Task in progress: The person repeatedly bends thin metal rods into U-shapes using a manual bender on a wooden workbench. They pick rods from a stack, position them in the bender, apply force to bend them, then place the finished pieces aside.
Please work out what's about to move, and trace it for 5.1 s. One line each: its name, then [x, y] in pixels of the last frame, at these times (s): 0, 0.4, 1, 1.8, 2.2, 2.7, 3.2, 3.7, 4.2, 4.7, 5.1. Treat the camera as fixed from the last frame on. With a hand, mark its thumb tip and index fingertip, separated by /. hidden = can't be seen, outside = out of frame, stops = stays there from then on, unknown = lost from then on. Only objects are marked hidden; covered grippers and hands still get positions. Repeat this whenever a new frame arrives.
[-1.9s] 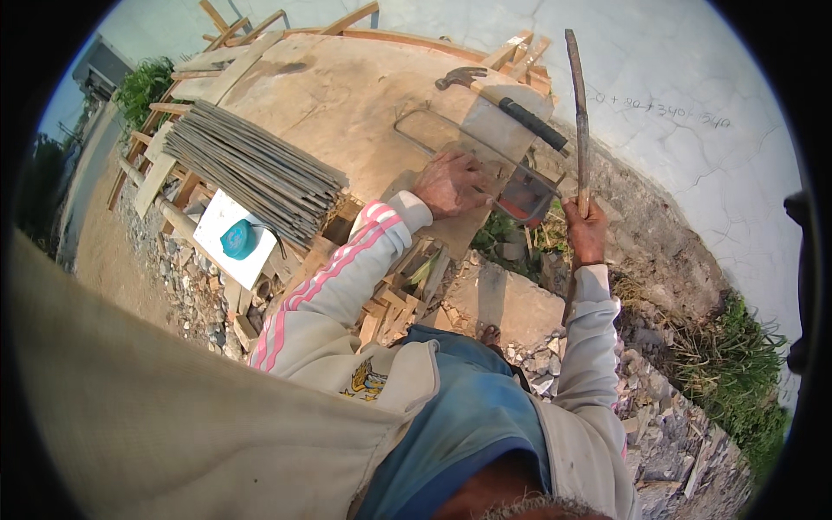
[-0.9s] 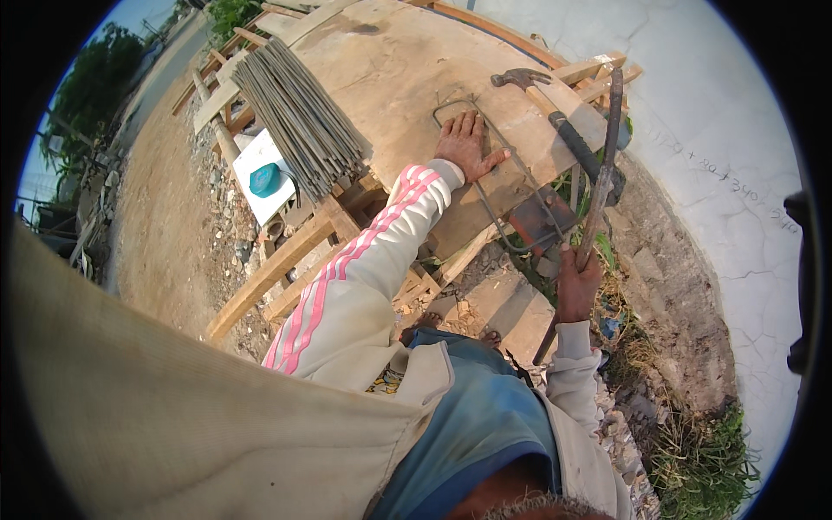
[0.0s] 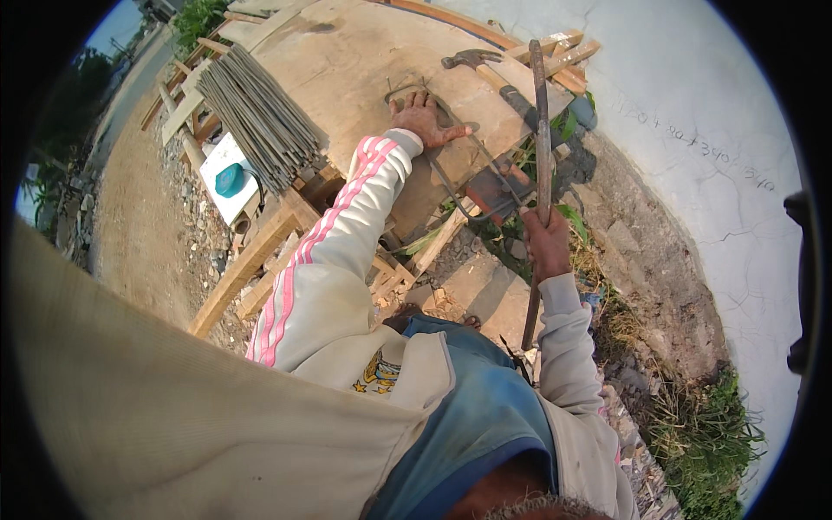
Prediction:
long metal rebar bending lever: [543, 195] [545, 199] [601, 273] [619, 223] [617, 229] [616, 237] [572, 309] [548, 323] [518, 330] [516, 359] [468, 351]
left hand: [468, 133]/[428, 95] [469, 128]/[427, 93] [471, 142]/[428, 92] [468, 144]/[425, 90] [468, 142]/[425, 93] [468, 141]/[427, 92] [467, 141]/[428, 92] [477, 140]/[435, 89] [489, 138]/[445, 88] stops
right hand: [525, 212]/[530, 218] [531, 214]/[535, 223] [629, 309]/[640, 314] [645, 229]/[665, 227] [640, 241]/[658, 237] [638, 252]/[658, 249] [582, 331]/[597, 348] [543, 348]/[550, 373] [497, 401]/[503, 400] [477, 475]/[466, 488] [411, 458]/[404, 463]

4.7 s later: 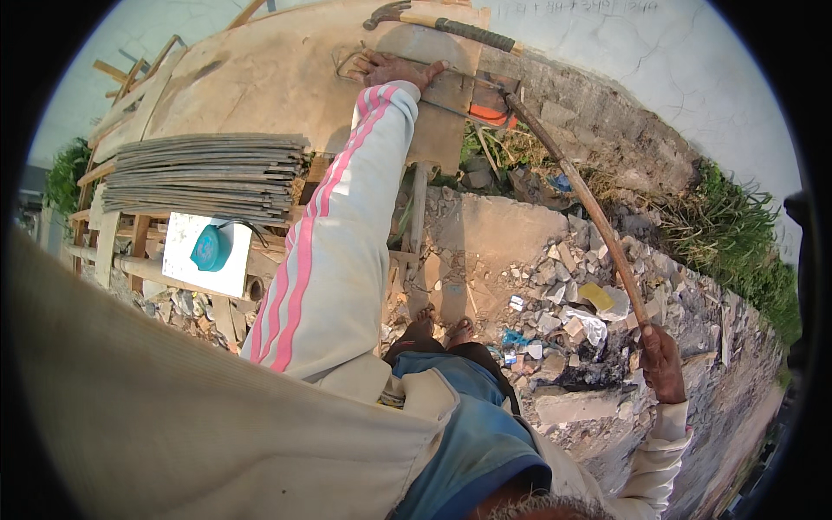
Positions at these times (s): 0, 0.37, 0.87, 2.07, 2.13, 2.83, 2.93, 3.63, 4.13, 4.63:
long metal rebar bending lever: [601, 221] [571, 237] [550, 240] [496, 246] [504, 246] [584, 208] [581, 182] [563, 85] [546, 94] [536, 93]
rebar bent into a rectangular loop: [429, 84] [429, 86] [430, 86] [436, 83] [435, 79] [410, 90] [411, 90] [489, 34] [452, 155] [457, 162]
left hand: [445, 67]/[378, 49] [445, 67]/[378, 49] [449, 69]/[384, 49] [441, 63]/[385, 47] [439, 61]/[387, 46] [327, 78]/[315, 76] [322, 75]/[307, 78] outside [379, 217]/[390, 214] [397, 232]/[406, 236]
right hand: [648, 327]/[643, 351] [600, 358]/[590, 374] [564, 370]/[552, 386] [476, 356]/[459, 366] [488, 360]/[472, 371] [571, 238]/[576, 250] [571, 201]/[573, 211] [548, 93]/[546, 98] [530, 102]/[528, 102] [524, 101]/[525, 102]

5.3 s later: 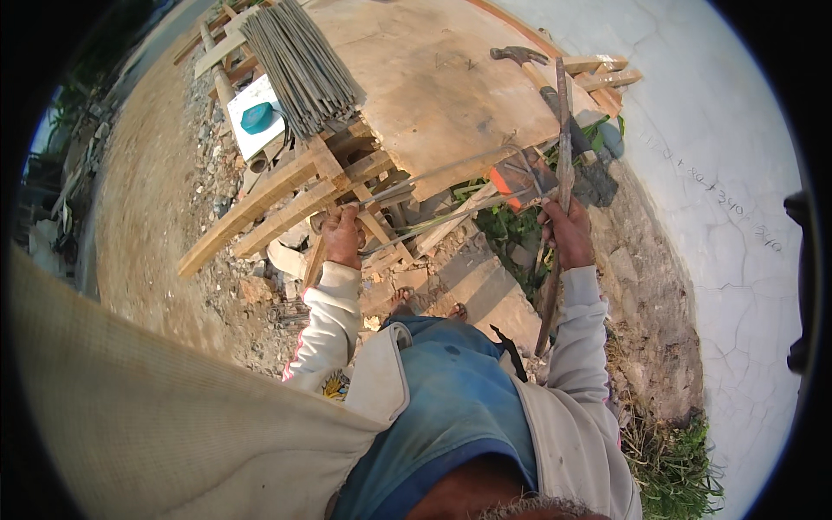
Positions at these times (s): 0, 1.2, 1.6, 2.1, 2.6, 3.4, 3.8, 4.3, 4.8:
long metal rebar bending lever: [564, 201] [630, 243] [631, 231] [626, 236] [622, 260] [587, 302] [528, 308] [514, 350] [501, 364]
left hand: [354, 206]/[358, 209] [348, 207]/[348, 215] [347, 207]/[347, 216] [347, 204]/[346, 215] [350, 205]/[347, 213] [352, 206]/[369, 215] [371, 215]/[379, 222] [379, 209]/[391, 224] [379, 205]/[393, 221]
right hand: [549, 201]/[549, 204] [639, 250]/[654, 259] [640, 237]/[655, 242] [636, 242]/[652, 249] [627, 268]/[642, 277] [589, 307]/[594, 330] [517, 331]/[516, 349] [482, 416]/[474, 421] [459, 459]/[444, 467]

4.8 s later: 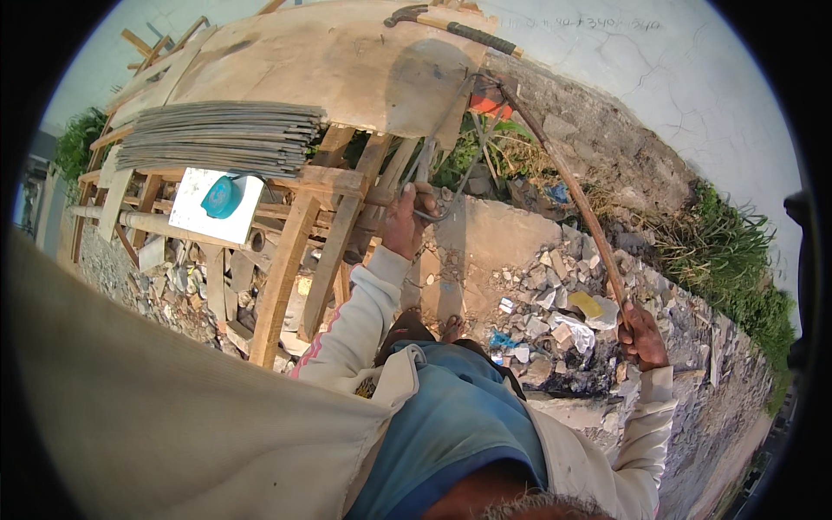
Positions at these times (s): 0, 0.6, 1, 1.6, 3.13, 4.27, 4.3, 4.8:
long metal rebar bending lever: [591, 221] [552, 228] [551, 227] [543, 228] [539, 252] [500, 318] [499, 317] [511, 303]
rebar bent into a rectangular loop: [458, 146] [468, 148] [469, 145] [472, 141] [457, 187] [368, 383] stops
left hand: [407, 186]/[428, 191] [417, 186]/[435, 191] [417, 186]/[436, 190] [420, 185]/[437, 189] [411, 264]/[426, 262] [386, 416]/[391, 413] [391, 404]/[396, 406] [427, 329]/[423, 326]
right hand: [632, 303]/[625, 326] [569, 324]/[559, 349] [567, 325]/[560, 350] [559, 327]/[549, 353] [551, 326]/[553, 336] [537, 308]/[546, 314] [537, 307]/[546, 313] [558, 273]/[561, 284]

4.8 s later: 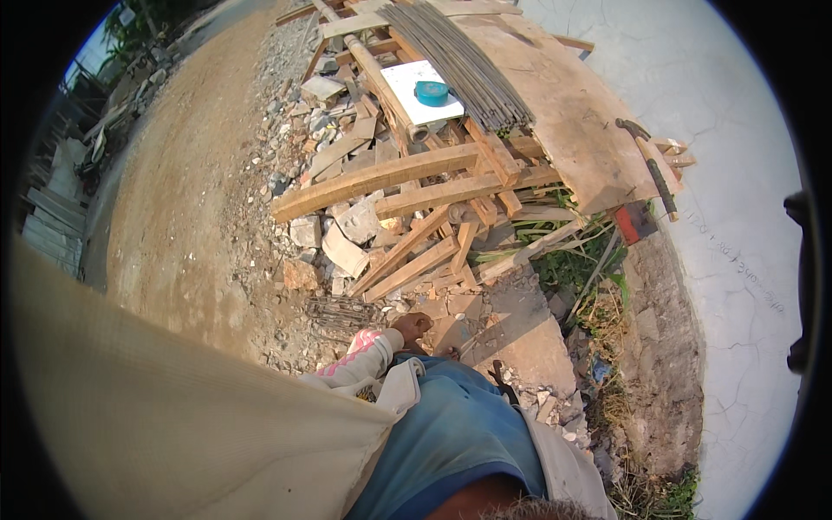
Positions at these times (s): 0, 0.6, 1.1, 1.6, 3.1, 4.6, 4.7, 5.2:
long metal rebar bending lever: [499, 377] [527, 366] [528, 326] [629, 347] [690, 336] [670, 393] stops
straight thin rebar rod: hidden hidden [501, 101] [541, 117] [650, 252] [643, 288] [643, 289] [639, 280]
left hand: [432, 322]/[431, 320] [520, 91]/[497, 97] [511, 100]/[492, 92] [540, 108]/[539, 113] [661, 265]/[662, 275] [657, 320]/[657, 335] stops
right hand: [550, 393]/[544, 404] [581, 379]/[570, 389] [598, 365]/[585, 374] [625, 353]/[612, 360] [668, 363]/[664, 362] [645, 413]/[647, 415] stops

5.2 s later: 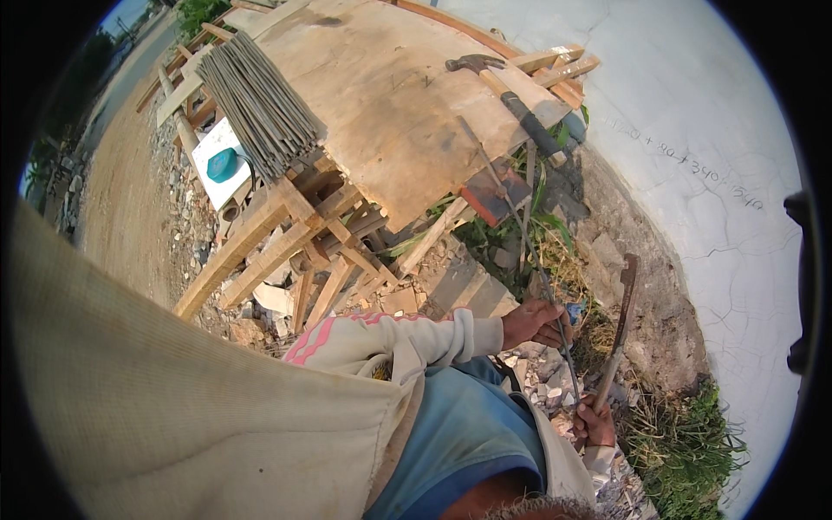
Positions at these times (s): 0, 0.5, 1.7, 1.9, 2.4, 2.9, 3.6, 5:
long metal rebar bending lever: [610, 370] [618, 346] [573, 237] [574, 237] [570, 239] [569, 241] [598, 269] [596, 229]
straight thin rebar rod: [533, 253] [530, 247] [488, 166] [486, 164] [487, 161] [486, 162] [523, 220] [515, 231]
left hand: [560, 305]/[564, 321] [561, 307]/[565, 315] [442, 107]/[426, 86] [441, 104]/[425, 85] [440, 99]/[424, 81] [452, 99]/[424, 78] [444, 98]/[420, 75] [442, 101]/[417, 77]
right hand: [581, 405]/[586, 405] [593, 389]/[596, 389] [553, 278]/[558, 279] [553, 273]/[558, 275] [550, 265]/[555, 265] [550, 259]/[552, 263] [619, 302]/[629, 316] [616, 234]/[631, 234]

